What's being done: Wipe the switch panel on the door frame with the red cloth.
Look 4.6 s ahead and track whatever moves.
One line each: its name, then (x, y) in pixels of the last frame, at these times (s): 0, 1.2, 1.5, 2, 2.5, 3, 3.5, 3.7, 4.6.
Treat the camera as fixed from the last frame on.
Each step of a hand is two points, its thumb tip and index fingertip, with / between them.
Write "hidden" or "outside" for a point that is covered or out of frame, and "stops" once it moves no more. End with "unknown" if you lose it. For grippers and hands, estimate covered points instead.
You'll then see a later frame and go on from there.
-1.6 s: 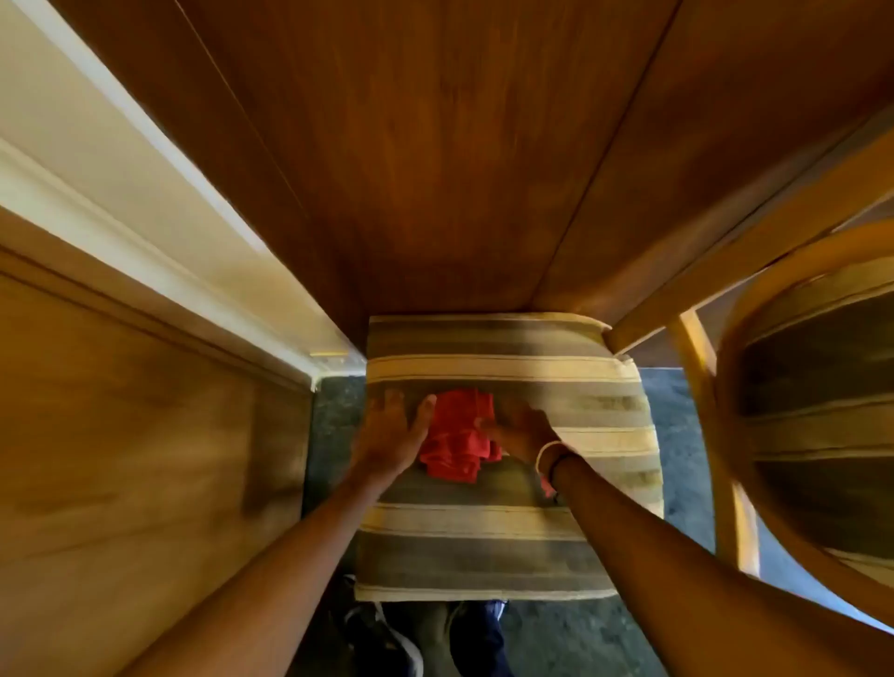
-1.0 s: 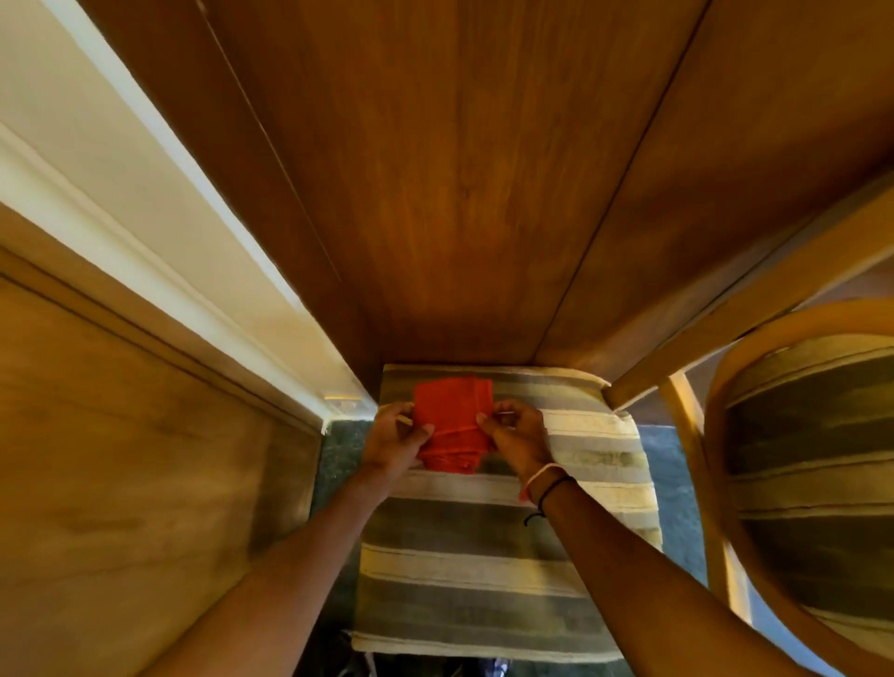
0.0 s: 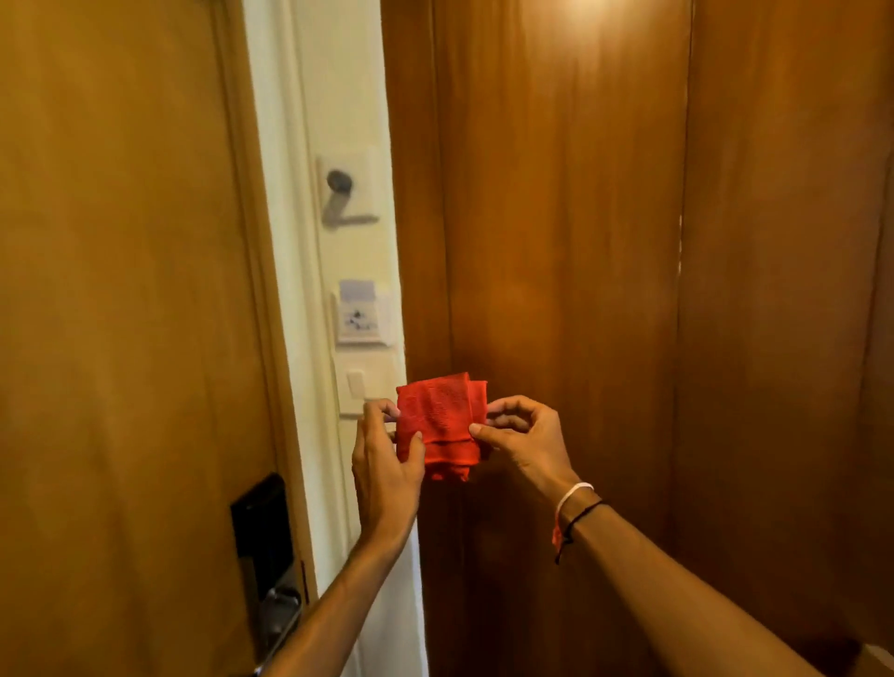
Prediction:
red cloth: (441, 424) (375, 344) (364, 335) (363, 329) (356, 328) (371, 344) (363, 330) (361, 337) (358, 346)
left hand: (417, 431)/(400, 413) (393, 363)/(364, 325) (373, 346)/(351, 319) (366, 343)/(339, 316) (350, 335)/(325, 311) (384, 359)/(369, 325) (365, 344)/(339, 315) (355, 349)/(332, 323) (348, 354)/(332, 320)
right hand: (473, 438)/(487, 422) (452, 316)/(460, 269) stops

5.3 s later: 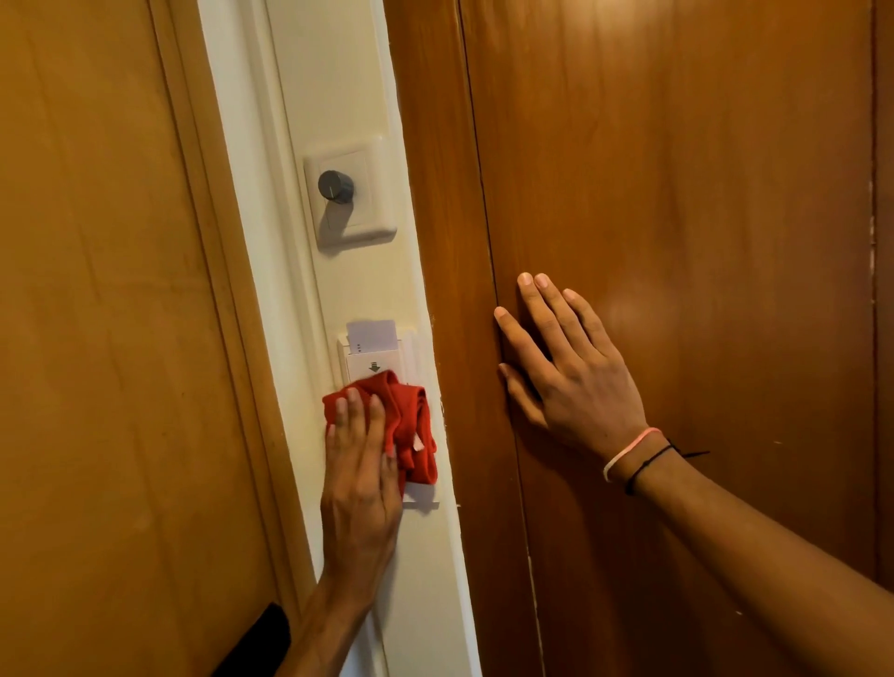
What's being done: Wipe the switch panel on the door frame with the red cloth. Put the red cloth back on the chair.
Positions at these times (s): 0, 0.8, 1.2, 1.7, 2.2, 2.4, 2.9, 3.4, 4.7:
red cloth: (384, 427) (403, 422) (403, 409) (413, 430) (416, 425) (388, 428) (404, 423) (409, 434) (654, 583)
left hand: (393, 450)/(369, 406) (433, 437)/(402, 388) (440, 412)/(400, 372) (449, 448)/(409, 393) (448, 449)/(418, 384) (405, 437)/(366, 386) (433, 438)/(404, 383) (389, 429)/(372, 377) (604, 538)/(597, 514)
right hand: (506, 358)/(510, 296) (507, 358)/(509, 297) (507, 356)/(509, 296) (510, 356)/(514, 297) (510, 356)/(512, 297) (509, 359)/(513, 298) (508, 357)/(510, 297) (509, 360)/(509, 301) (652, 564)/(643, 530)

